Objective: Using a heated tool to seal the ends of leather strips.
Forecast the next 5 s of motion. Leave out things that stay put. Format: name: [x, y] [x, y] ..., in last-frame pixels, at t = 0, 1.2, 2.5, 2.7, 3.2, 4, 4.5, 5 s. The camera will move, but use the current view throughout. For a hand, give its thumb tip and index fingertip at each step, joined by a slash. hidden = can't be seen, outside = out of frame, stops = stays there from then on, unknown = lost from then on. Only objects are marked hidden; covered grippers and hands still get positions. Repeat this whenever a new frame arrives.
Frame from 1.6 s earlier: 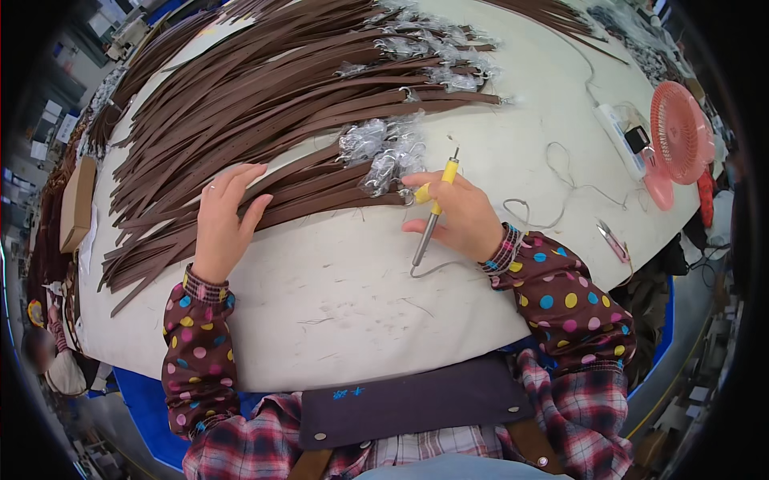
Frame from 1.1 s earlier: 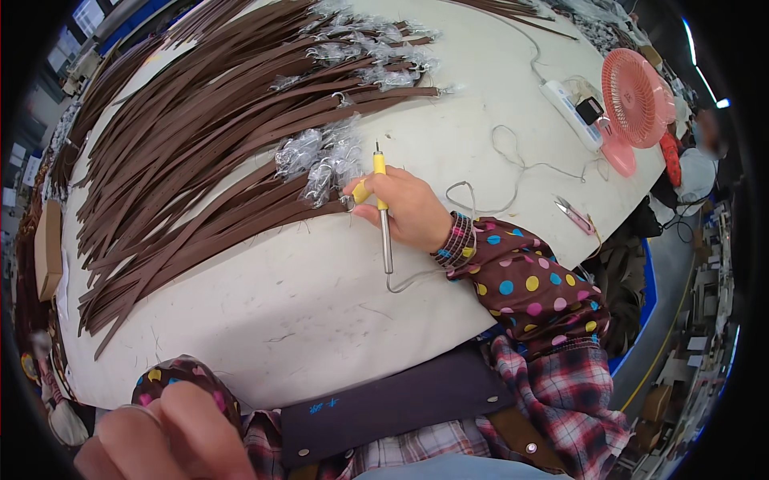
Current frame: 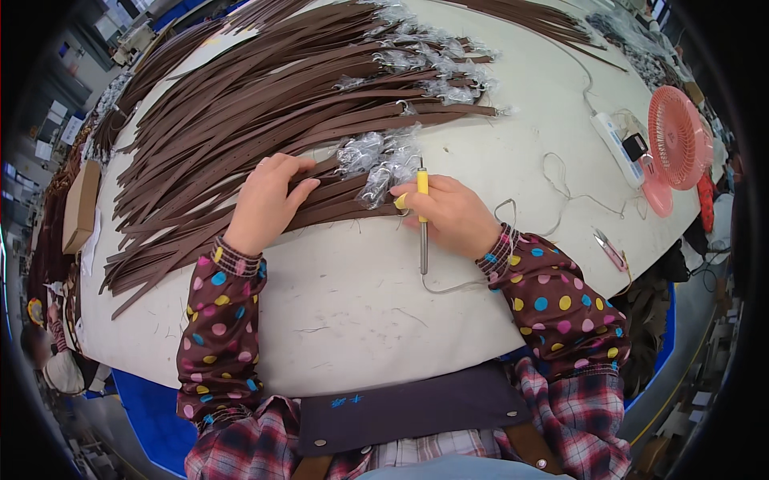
yellow and silver heated pen tool: [423, 218] [435, 244] [440, 212] [438, 220] stops
left hand: [312, 181]/[310, 165] [365, 262]/[366, 236] [376, 247]/[365, 249] stops
right hand: [409, 215]/[407, 205] [414, 255]/[420, 234] [396, 236]/[408, 228] [395, 240]/[411, 226] stops

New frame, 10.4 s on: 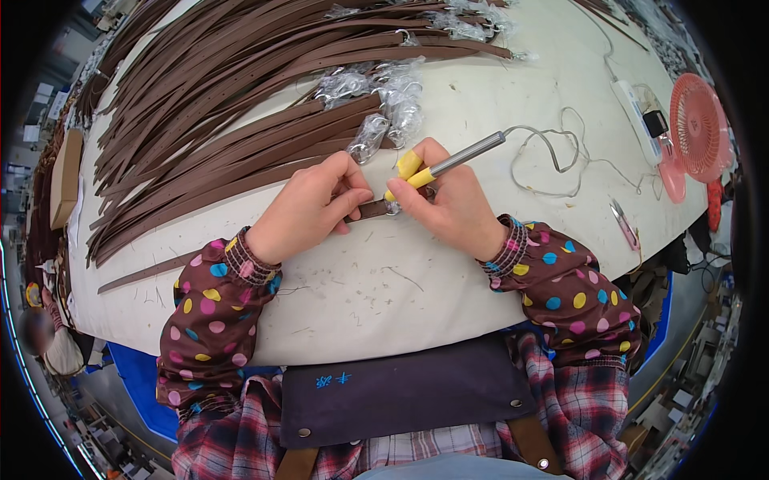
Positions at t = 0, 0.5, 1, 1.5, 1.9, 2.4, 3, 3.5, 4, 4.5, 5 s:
yellow and silver heated pen tool: [442, 167] [436, 170] [435, 169] [436, 171] [436, 171] [428, 212] [428, 214] [432, 204] [423, 223] [427, 206] [424, 217]
brown leather strap with metal clasp: [252, 239] [251, 238] [250, 238] [249, 239] [248, 240] [248, 244] [247, 249] [247, 257] [249, 269] [239, 253] [238, 250]
right hand: [391, 186]/[411, 173] [387, 189]/[410, 175] [385, 190]/[410, 174] [386, 190]/[409, 176] [386, 190]/[407, 175] [401, 218]/[399, 193] [401, 215]/[402, 199] [400, 201]/[406, 188] [404, 217]/[399, 209] [396, 212]/[400, 188] [393, 224]/[394, 203]

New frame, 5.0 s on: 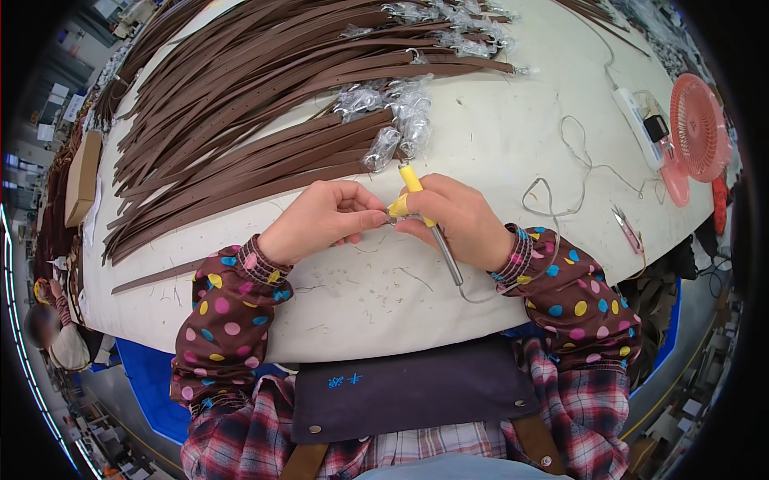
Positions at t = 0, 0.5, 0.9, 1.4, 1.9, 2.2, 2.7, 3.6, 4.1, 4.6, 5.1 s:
yellow and silver heated pen tool: [431, 222] [439, 208] [437, 207] [440, 211] [437, 216] [459, 207] [449, 182] [446, 185] [445, 186] [443, 187] [454, 205]
brown leather strap with metal clasp: [257, 250] [256, 261] [253, 242] [258, 223] [262, 243] [267, 248] stops
left hand: [380, 218]/[377, 219] [364, 216]/[367, 203] [376, 214]/[381, 208] [351, 212]/[352, 195] [370, 231]/[365, 211] [370, 235]/[372, 222] [363, 235]/[371, 221] [361, 237]/[372, 222] [363, 235]/[372, 221] [363, 236]/[372, 221] [364, 230]/[366, 215]
right hand: [403, 229]/[404, 209] [408, 216]/[413, 190] [407, 212]/[409, 188] [408, 216]/[410, 194] [415, 219]/[414, 202] [419, 201]/[413, 183] [400, 200]/[418, 188] [400, 202]/[418, 188] [398, 204]/[418, 189] [399, 204]/[414, 192] [415, 201]/[421, 185]

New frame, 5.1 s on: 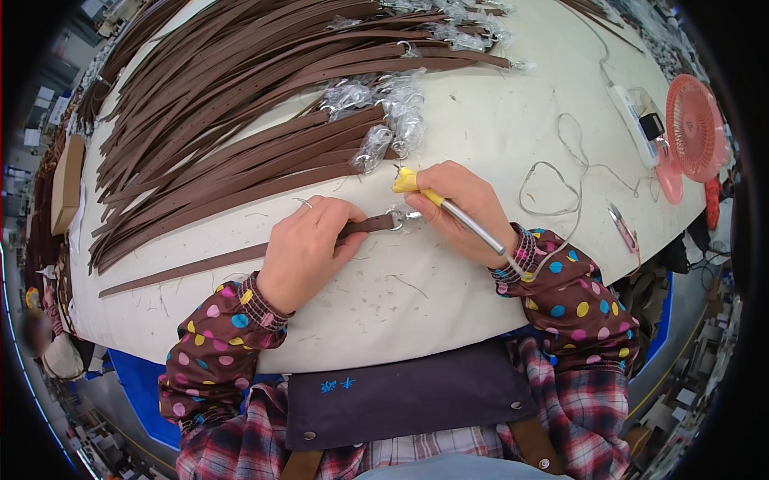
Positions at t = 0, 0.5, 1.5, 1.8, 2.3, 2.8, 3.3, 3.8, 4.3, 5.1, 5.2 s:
yellow and silver heated pen tool: [449, 208] [429, 228] [406, 171] [427, 207] [450, 206] [446, 202] [445, 200] [456, 192] [451, 200] [444, 198] [456, 202]
brown leather strap with metal clasp: [255, 251] [248, 258] [288, 279] stops
brown leather strap with metal clasp: hidden hidden [222, 208] [246, 260] [237, 259] [258, 226] [249, 227] [252, 222] [252, 238] [261, 240] [267, 237]
left hand: [354, 234]/[356, 218] [374, 233]/[363, 225] [318, 190]/[311, 172] [334, 221]/[325, 212] [328, 234]/[339, 220] [370, 210]/[381, 183] [341, 200]/[346, 192] [358, 204]/[370, 183] [356, 206]/[363, 196] [375, 217]/[386, 189] [378, 221]/[391, 192]
right hand: [408, 203]/[415, 187] [402, 219]/[403, 206] [385, 166]/[378, 148] [410, 203]/[407, 195] [435, 213]/[432, 195] [423, 203]/[427, 191] [432, 198]/[431, 193] [423, 190]/[435, 183] [429, 197]/[434, 192] [428, 203]/[435, 187] [437, 202]/[441, 191]

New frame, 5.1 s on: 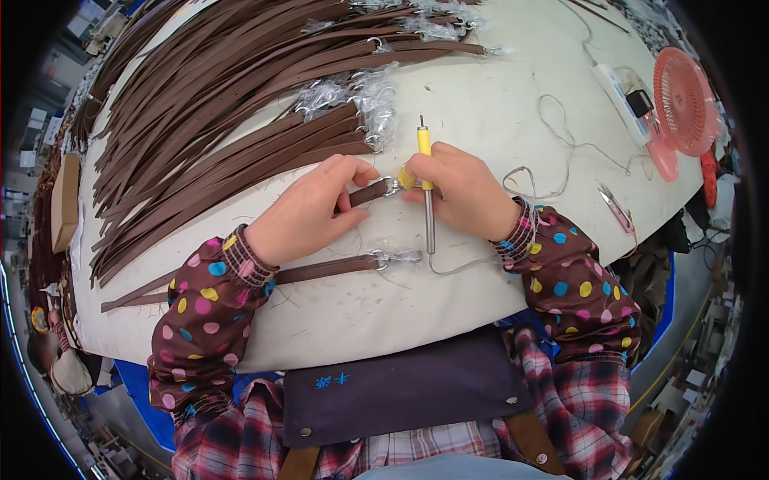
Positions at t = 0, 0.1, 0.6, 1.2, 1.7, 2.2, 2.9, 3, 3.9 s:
yellow and silver heated pen tool: [428, 188] [440, 192] [441, 202] [467, 185] [473, 183] [479, 175] [462, 162] [458, 162] [442, 168]
brown leather strap with metal clasp: [250, 239] [256, 236] [262, 231] [262, 232] [264, 231] [262, 231] [257, 233] stops
left hand: [359, 210]/[368, 182] [363, 215]/[374, 185] [369, 217]/[364, 208] [370, 203]/[363, 197] [382, 198]/[371, 192] [365, 211]/[362, 187] [379, 205]/[363, 197] [376, 202]/[361, 198] [372, 187]/[362, 191]
right hand: [413, 194]/[418, 177] [422, 193]/[424, 181] [414, 200]/[420, 189] [418, 180]/[405, 163] [426, 170]/[410, 154] [425, 173]/[408, 158] [403, 174]/[420, 165] [402, 176]/[419, 166] [393, 188]/[413, 177]

